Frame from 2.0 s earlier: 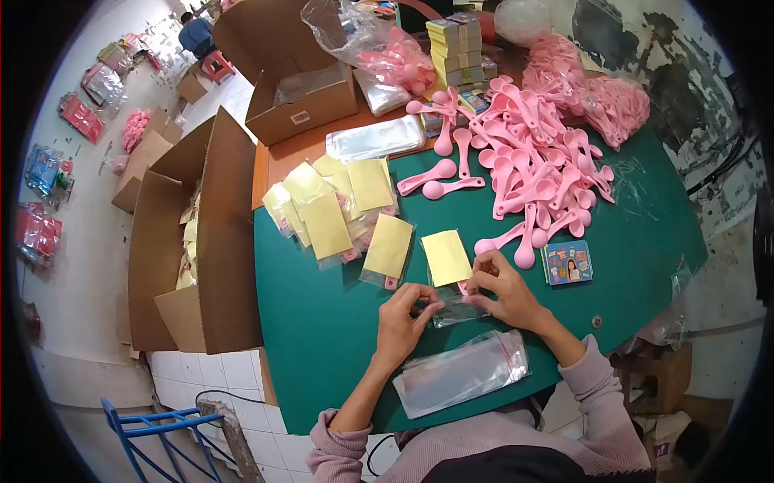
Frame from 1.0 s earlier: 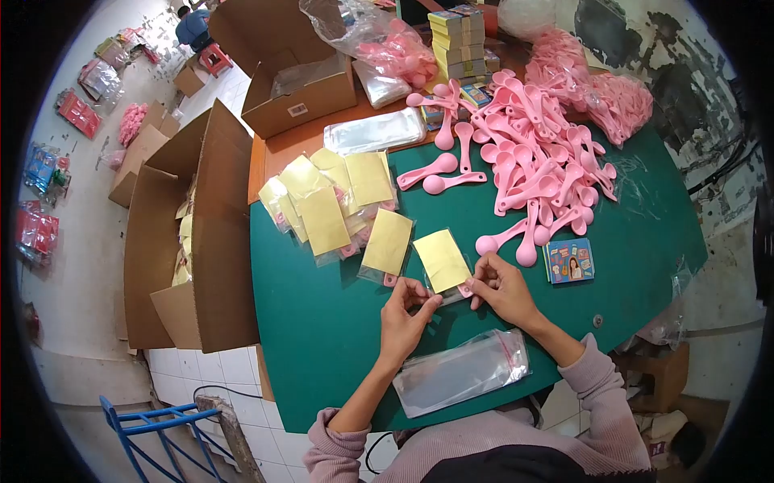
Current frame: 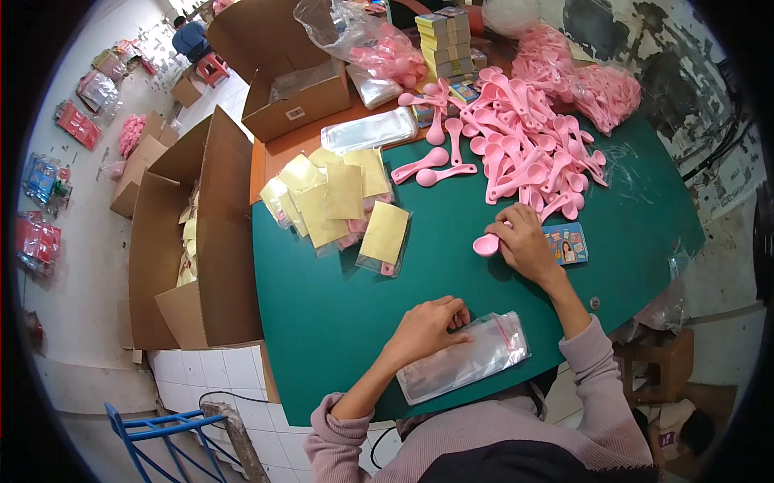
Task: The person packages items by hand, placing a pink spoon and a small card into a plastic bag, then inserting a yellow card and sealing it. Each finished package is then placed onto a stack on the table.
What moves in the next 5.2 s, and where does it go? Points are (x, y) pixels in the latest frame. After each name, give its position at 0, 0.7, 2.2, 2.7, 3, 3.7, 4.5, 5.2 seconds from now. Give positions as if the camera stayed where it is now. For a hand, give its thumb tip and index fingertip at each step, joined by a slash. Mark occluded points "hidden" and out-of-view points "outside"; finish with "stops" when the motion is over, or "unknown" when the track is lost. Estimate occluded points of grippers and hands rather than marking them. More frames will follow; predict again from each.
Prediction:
pink plastic spoon: (497, 238) (499, 337) (454, 285) (396, 315) (409, 307) (422, 311) (432, 320) (450, 257)
clear plastic bag: (463, 357) (461, 353) (444, 304) (400, 304) (421, 284) (437, 292) (445, 308) (440, 251)
picture card with yellow back: (566, 244) (566, 244) (566, 244) (563, 243) (582, 236) (472, 270) (457, 301) (435, 231)
left hand: (468, 339)/(460, 319) (460, 326)/(453, 320) (442, 284)/(454, 288) (378, 272)/(405, 281) (406, 265)/(425, 272) (437, 264)/(448, 272) (453, 293)/(437, 247) (440, 271)/(458, 264)
right hand: (502, 238)/(493, 229) (515, 326)/(503, 325) (470, 250)/(476, 246) (562, 234)/(576, 218) (587, 231)/(599, 223) (478, 260)/(486, 248) (465, 305)/(472, 295) (461, 294)/(447, 252)

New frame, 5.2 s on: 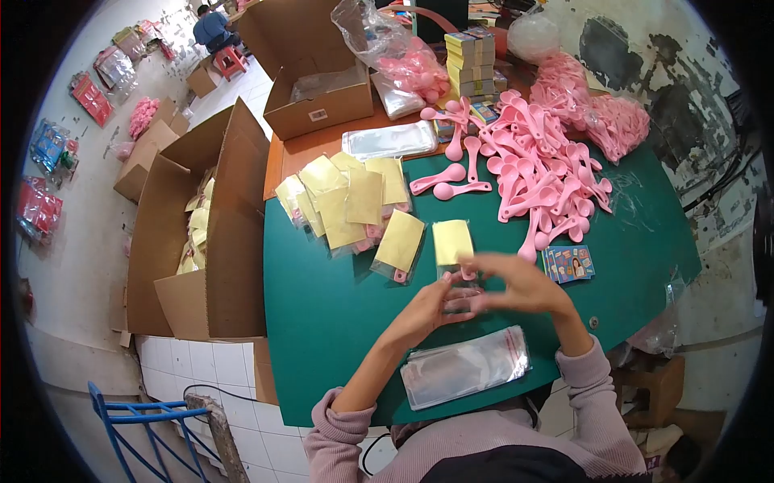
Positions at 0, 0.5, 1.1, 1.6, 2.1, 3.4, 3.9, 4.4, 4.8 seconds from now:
pink plastic spoon: (466, 268) (458, 255) (457, 262) (456, 268) (464, 265) (472, 269) (458, 264) (400, 238) (400, 238)
clear plastic bag: (456, 262) (450, 243) (448, 247) (447, 258) (453, 258) (455, 248) (441, 241) (399, 211) (399, 211)
picture card with yellow back: (453, 243) (449, 229) (447, 234) (446, 242) (451, 240) (453, 242) (439, 236) (399, 206) (399, 206)
clear plastic bag: (466, 367) (466, 367) (466, 367) (466, 367) (466, 367) (466, 367) (466, 367) (466, 367) (461, 328)
left hand: (454, 281)/(470, 276) (442, 289)/(457, 289) (429, 280)/(458, 291) (430, 286)/(451, 294) (437, 286)/(463, 287) (452, 280)/(443, 281) (438, 270)/(429, 241) (484, 346)/(484, 326) (459, 302)/(457, 296)
right hand: (474, 304)/(464, 263) (471, 258)/(471, 232) (445, 300)/(446, 287) (492, 326)/(495, 313) (506, 280)/(501, 230) (479, 260)/(486, 259) (480, 266)/(475, 257) (515, 219)/(510, 210) (508, 228)/(506, 222)

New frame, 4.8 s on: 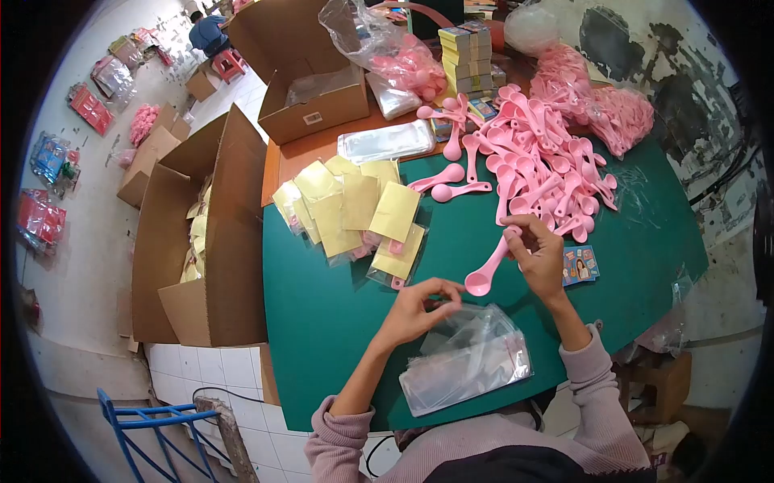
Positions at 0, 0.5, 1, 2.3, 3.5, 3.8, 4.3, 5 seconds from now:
pink plastic spoon: (491, 263) (486, 261) (465, 287) (441, 317) (458, 313) (461, 284) (483, 250) (472, 262)
clear plastic bag: (460, 334) (446, 326) (446, 317) (456, 296) (466, 301) (474, 272) (466, 243) (457, 246)
picture card with yellow back: (579, 263) (579, 263) (579, 263) (492, 276) (476, 285) (471, 264) (460, 228) (455, 234)
left hand: (458, 308)/(455, 302) (456, 292)/(452, 276) (451, 280)/(454, 268) (457, 274)/(470, 284) (453, 297)/(452, 264) (439, 281)/(436, 251) (444, 270)/(451, 270) (447, 281)/(460, 295)
right hand: (507, 233)/(504, 226) (512, 236)/(513, 231) (480, 258)/(486, 245) (517, 256)/(526, 252) (480, 294)/(479, 282) (493, 271)/(499, 265) (480, 270)/(479, 247) (461, 302)/(465, 291)

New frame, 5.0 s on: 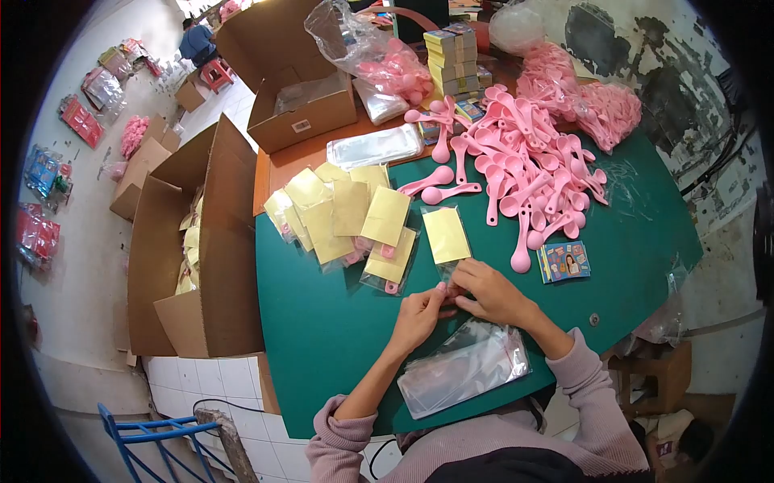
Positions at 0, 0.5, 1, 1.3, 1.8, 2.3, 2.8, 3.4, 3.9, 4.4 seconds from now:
pink plastic spoon: (465, 263) (459, 270) (468, 266) (474, 264) (472, 275) (470, 276) (450, 272) hidden hidden hidden
clear plastic bag: (449, 248) (448, 257) (455, 257) (460, 259) (454, 251) (453, 253) (432, 251) (353, 228) (361, 220) (361, 220)
picture card with yellow back: (446, 235) (446, 243) (452, 243) (455, 243) (453, 247) (452, 248) (431, 248) (354, 224) (361, 216) (361, 216)
pink plastic spoon: (450, 192) (450, 192) (450, 192) (450, 192) (450, 192) (450, 192) (450, 192) (450, 192) (446, 193) (475, 266)
clear plastic bag: hidden hidden hidden hidden hidden hidden (464, 363) (464, 363) (464, 363) (448, 330)
pile of yellow card packets: (330, 217) (330, 217) (330, 217) (330, 217) (330, 217) (330, 217) (330, 217) (310, 206) stops
clear packet with yellow card and pink spoon: (388, 261) (388, 261) (388, 261) (388, 261) (388, 261) (388, 261) (388, 261) (347, 254) (346, 242) (346, 242)
left hand: (440, 283)/(454, 296) (436, 281)/(452, 288) (442, 280)/(462, 284) (441, 292)/(441, 281) (451, 290)/(443, 287) (442, 278)/(434, 276) (432, 279)/(426, 252) (362, 245)/(337, 216) (468, 319)/(456, 300) (449, 303)/(444, 298)
right hand: (455, 303)/(459, 292) (567, 263)/(568, 253) (499, 291)/(497, 256) (481, 277)/(486, 267) (474, 272)/(478, 272) (476, 269)/(483, 265) (467, 272)/(465, 239) (361, 239)/(358, 196) (450, 205)/(445, 194) (485, 259)/(482, 258)

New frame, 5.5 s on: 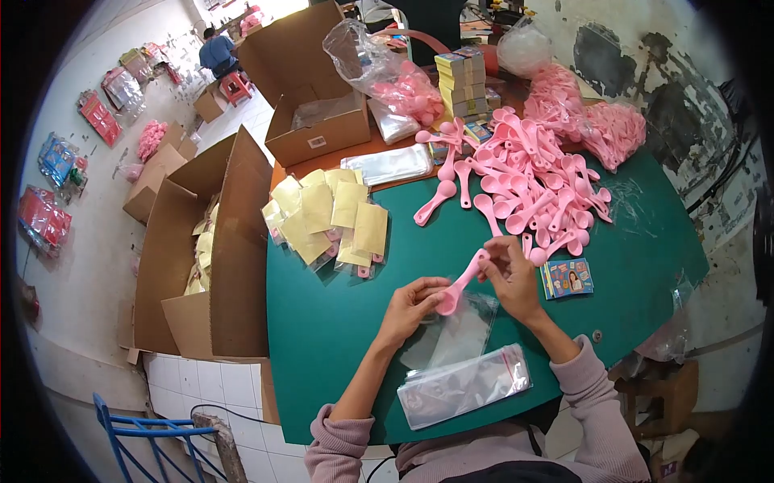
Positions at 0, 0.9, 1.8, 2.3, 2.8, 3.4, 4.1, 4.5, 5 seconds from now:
pink plastic spoon: (463, 283) (423, 329) (424, 324) (420, 329) (443, 339) (449, 252) (446, 273) (445, 284) (446, 282)
clear plastic bag: (435, 330) (440, 305) (442, 306) (440, 311) (451, 328) (462, 247) (437, 256) (435, 270) (436, 271)
picture card with yellow back: (570, 278) (570, 278) (493, 280) (486, 293) (464, 314) (450, 240) (434, 241) (434, 254) (434, 254)
left hand: (443, 296)/(446, 283) (443, 272)/(460, 281) (445, 277)/(458, 289) (451, 288)/(458, 300) (459, 305)/(443, 261) (415, 262)/(410, 250) (420, 294)/(423, 284) (432, 303)/(419, 278) (434, 301)/(435, 284)
right hand: (483, 260)/(486, 249) (501, 306)/(460, 284) (515, 266)/(517, 255) (510, 276)/(511, 266) (471, 316)/(475, 303) (470, 246)/(475, 242) (444, 310)/(445, 298) (444, 335)/(447, 322) (578, 216)/(574, 189)

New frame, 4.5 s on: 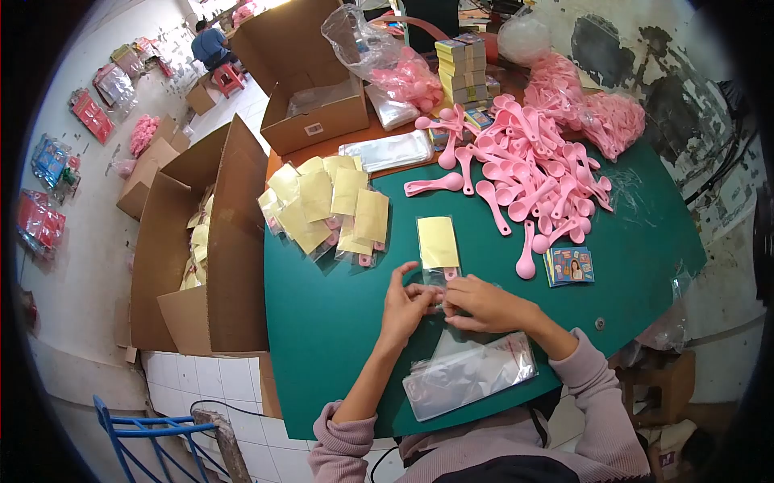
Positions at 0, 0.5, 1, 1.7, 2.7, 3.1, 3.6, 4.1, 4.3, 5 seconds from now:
clear plastic bag: (439, 257) (440, 258) (448, 254) (445, 255) (356, 205) stops
picture card with yellow back: (438, 242) (437, 241) (444, 240) (443, 249) (355, 201) stops
pink plastic spoon: (492, 206) (492, 206) (492, 206) (492, 206) (488, 218) (479, 234) (488, 259) (486, 269) (488, 266) (479, 268)
clear plastic bag: (457, 342) (457, 342) (457, 342) (457, 342) (457, 342) (453, 317) stops
left hand: (436, 291)/(421, 265) (439, 290)/(439, 272) (441, 291)/(438, 274) (445, 290)/(432, 284) (464, 305)/(458, 281) (447, 290)/(441, 287) (447, 289)/(441, 283) (449, 294)/(445, 293) (450, 297)/(451, 295) (452, 291)/(455, 281)
right hand: (450, 323)/(452, 311) (581, 203)/(577, 176) (472, 280)/(472, 271) (469, 270)/(474, 267) (507, 230)/(506, 218) (502, 233)/(494, 225) (495, 238)/(499, 231) stops

